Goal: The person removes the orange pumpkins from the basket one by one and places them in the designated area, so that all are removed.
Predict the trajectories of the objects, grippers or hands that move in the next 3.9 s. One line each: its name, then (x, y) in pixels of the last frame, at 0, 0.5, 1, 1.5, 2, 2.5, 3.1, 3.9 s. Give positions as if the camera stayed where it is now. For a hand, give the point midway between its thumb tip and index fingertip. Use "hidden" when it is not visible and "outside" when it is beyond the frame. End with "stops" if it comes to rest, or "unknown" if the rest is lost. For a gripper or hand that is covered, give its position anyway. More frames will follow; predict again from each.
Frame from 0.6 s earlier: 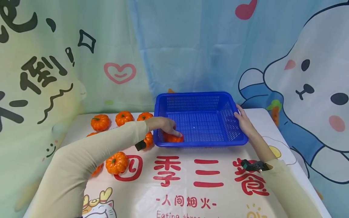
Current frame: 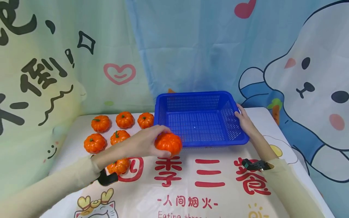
small orange pumpkin: (168, 144) (146, 172) (142, 169) (149, 181) (144, 174) (139, 169) (137, 167) (142, 166)
left hand: (176, 142) (153, 169) (150, 167) (157, 176) (154, 171) (148, 167) (147, 162) (144, 165)

